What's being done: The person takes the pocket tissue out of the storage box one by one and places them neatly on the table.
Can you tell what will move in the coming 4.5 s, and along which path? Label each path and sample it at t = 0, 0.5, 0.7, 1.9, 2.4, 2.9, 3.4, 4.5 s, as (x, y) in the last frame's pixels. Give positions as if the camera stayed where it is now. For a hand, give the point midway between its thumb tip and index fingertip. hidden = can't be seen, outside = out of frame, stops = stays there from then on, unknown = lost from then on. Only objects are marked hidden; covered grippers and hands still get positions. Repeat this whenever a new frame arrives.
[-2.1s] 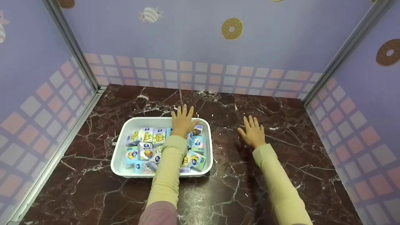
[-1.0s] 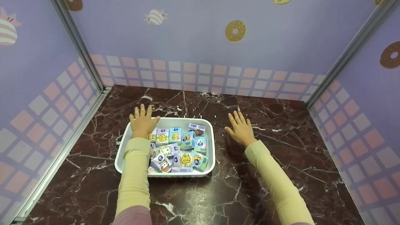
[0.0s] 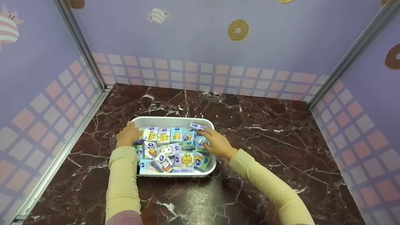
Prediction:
blue and green pocket tissue pack: (201, 161) (201, 161) (201, 161) (197, 154) (203, 141) (221, 132) (228, 134) (229, 136)
left hand: (134, 123) (130, 127) (128, 128) (126, 129) stops
right hand: (200, 135) (192, 149) (191, 151) (194, 145) (202, 131) (222, 123) (230, 126) (233, 128)

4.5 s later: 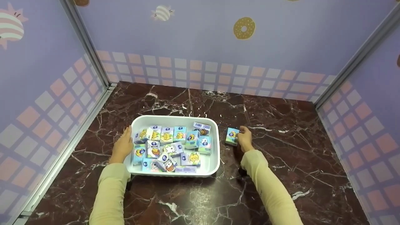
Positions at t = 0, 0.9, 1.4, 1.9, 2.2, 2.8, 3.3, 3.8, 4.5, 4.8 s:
purple tissue pack with yellow cartoon: (191, 159) (191, 159) (191, 159) (189, 159) (189, 159) (190, 158) (194, 157) (199, 143) (217, 124) (227, 124)
right hand: (237, 128) (191, 142) (187, 152) (186, 155) (186, 155) (188, 153) (189, 150) (196, 136) (218, 118) (228, 118)

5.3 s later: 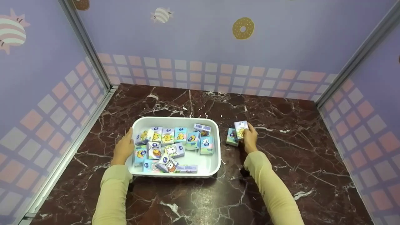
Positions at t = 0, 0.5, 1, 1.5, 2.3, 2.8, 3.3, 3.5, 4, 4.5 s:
right hand: (244, 124) (249, 130) (246, 132) (243, 133) (232, 133) (237, 134) (237, 128) (230, 124) (199, 135) (185, 159)

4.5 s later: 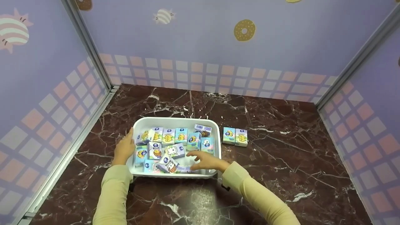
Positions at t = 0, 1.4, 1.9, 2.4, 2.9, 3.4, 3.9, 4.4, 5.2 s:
purple tissue pack with orange cartoon: (186, 169) (192, 160) (194, 151) (208, 142) (227, 135) (248, 137) (254, 145) (255, 146) (253, 141)
right hand: (186, 159) (190, 151) (197, 139) (207, 131) (228, 123) (251, 126) (257, 133) (256, 135) unknown

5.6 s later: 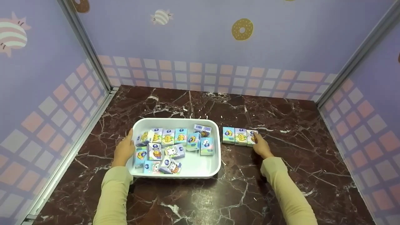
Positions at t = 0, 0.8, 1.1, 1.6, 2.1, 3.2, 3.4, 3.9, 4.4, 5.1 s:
light blue pocket tissue pack: (207, 146) (207, 146) (207, 146) (207, 146) (207, 146) (207, 146) (206, 146) (205, 149) (204, 148) (205, 138)
right hand: (254, 137) (253, 136) (252, 132) (240, 125) (214, 134) (204, 145) (204, 145) (206, 145) (205, 144) (206, 136)

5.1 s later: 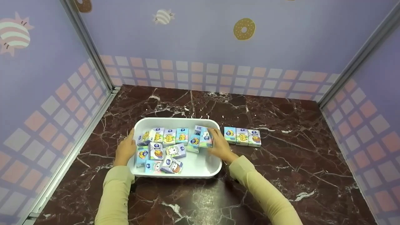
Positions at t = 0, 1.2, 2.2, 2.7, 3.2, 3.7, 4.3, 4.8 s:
light blue pocket tissue pack: (206, 137) (243, 130) (267, 133) (268, 140) (267, 138) stops
right hand: (207, 136) (243, 129) (266, 131) (269, 136) (266, 138) (265, 137) (265, 137) (261, 130)

